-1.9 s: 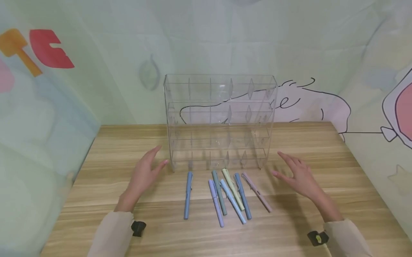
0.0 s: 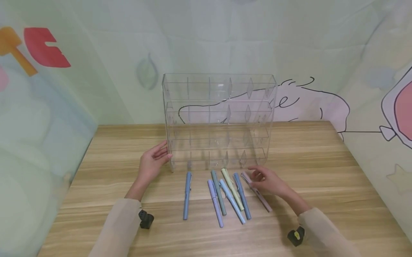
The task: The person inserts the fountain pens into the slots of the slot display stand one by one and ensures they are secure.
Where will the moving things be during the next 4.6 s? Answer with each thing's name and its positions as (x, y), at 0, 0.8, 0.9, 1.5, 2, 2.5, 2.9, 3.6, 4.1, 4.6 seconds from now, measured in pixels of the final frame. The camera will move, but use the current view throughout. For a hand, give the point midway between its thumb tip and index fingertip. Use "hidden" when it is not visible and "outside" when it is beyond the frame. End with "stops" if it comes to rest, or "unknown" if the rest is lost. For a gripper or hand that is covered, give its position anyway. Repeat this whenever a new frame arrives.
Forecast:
pale pink fountain pen: (256, 192) (253, 195) (253, 195) (253, 195) (254, 193) (251, 180) (240, 171) (219, 150) (210, 135) (204, 127)
right hand: (240, 176) (236, 176) (236, 176) (238, 176) (239, 174) (240, 161) (231, 151) (217, 135) (210, 123) (207, 118)

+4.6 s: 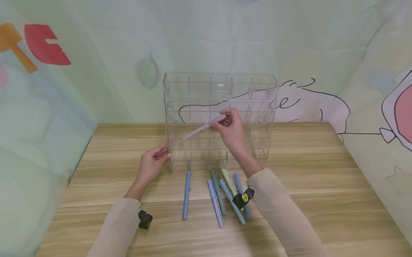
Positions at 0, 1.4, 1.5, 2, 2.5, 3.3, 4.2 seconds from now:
pale pink fountain pen: (205, 127) (191, 134) (190, 134) stops
right hand: (208, 118) (191, 131) (190, 132) (191, 135) (193, 135) stops

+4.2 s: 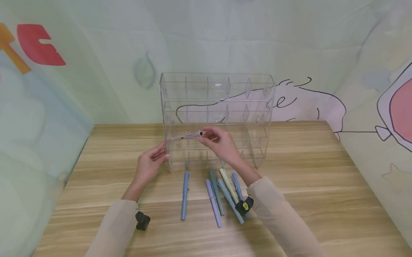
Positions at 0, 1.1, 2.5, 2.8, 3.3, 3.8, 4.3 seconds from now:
blue fountain pen: (240, 196) (240, 196) (243, 195) (243, 196) (244, 195) (242, 190) (239, 176)
right hand: (194, 135) (229, 174) (224, 177) (225, 178) (226, 178) (227, 172) (228, 157)

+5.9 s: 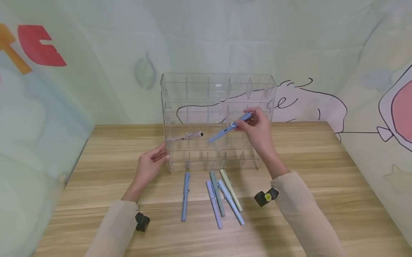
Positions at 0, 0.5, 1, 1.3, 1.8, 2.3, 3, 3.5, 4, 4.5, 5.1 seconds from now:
blue fountain pen: (230, 128) (221, 125) (212, 133) (210, 134) (207, 137) stops
right hand: (231, 117) (220, 117) (211, 127) (208, 129) (207, 132) (208, 132) (209, 133) (213, 134) (213, 134) (214, 134) (216, 136)

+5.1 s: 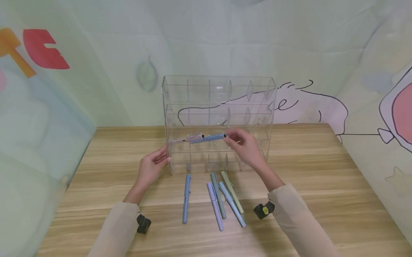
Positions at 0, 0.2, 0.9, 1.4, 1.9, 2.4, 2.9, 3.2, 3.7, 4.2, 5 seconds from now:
pale yellow-green fountain pen: (232, 192) (232, 192) (232, 192) (232, 192) (232, 192) (234, 197) (235, 196) (238, 196) (241, 194) (248, 172) (247, 133)
right hand: (218, 137) (220, 143) (223, 170) (221, 177) (219, 178) (221, 179) (219, 178) (221, 179) (226, 175) (238, 152) (248, 121)

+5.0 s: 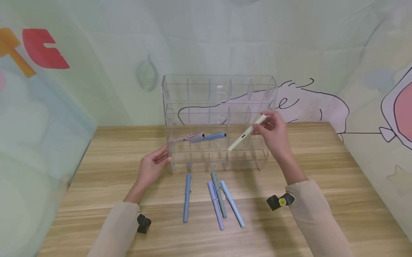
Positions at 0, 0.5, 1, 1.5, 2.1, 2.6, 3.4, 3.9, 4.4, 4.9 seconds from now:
pale yellow-green fountain pen: (247, 132) (245, 124) (238, 130) (231, 135) stops
right hand: (248, 120) (247, 115) (237, 126) (232, 132) (231, 135) (236, 132) (237, 134) (236, 134) (237, 135) (239, 153)

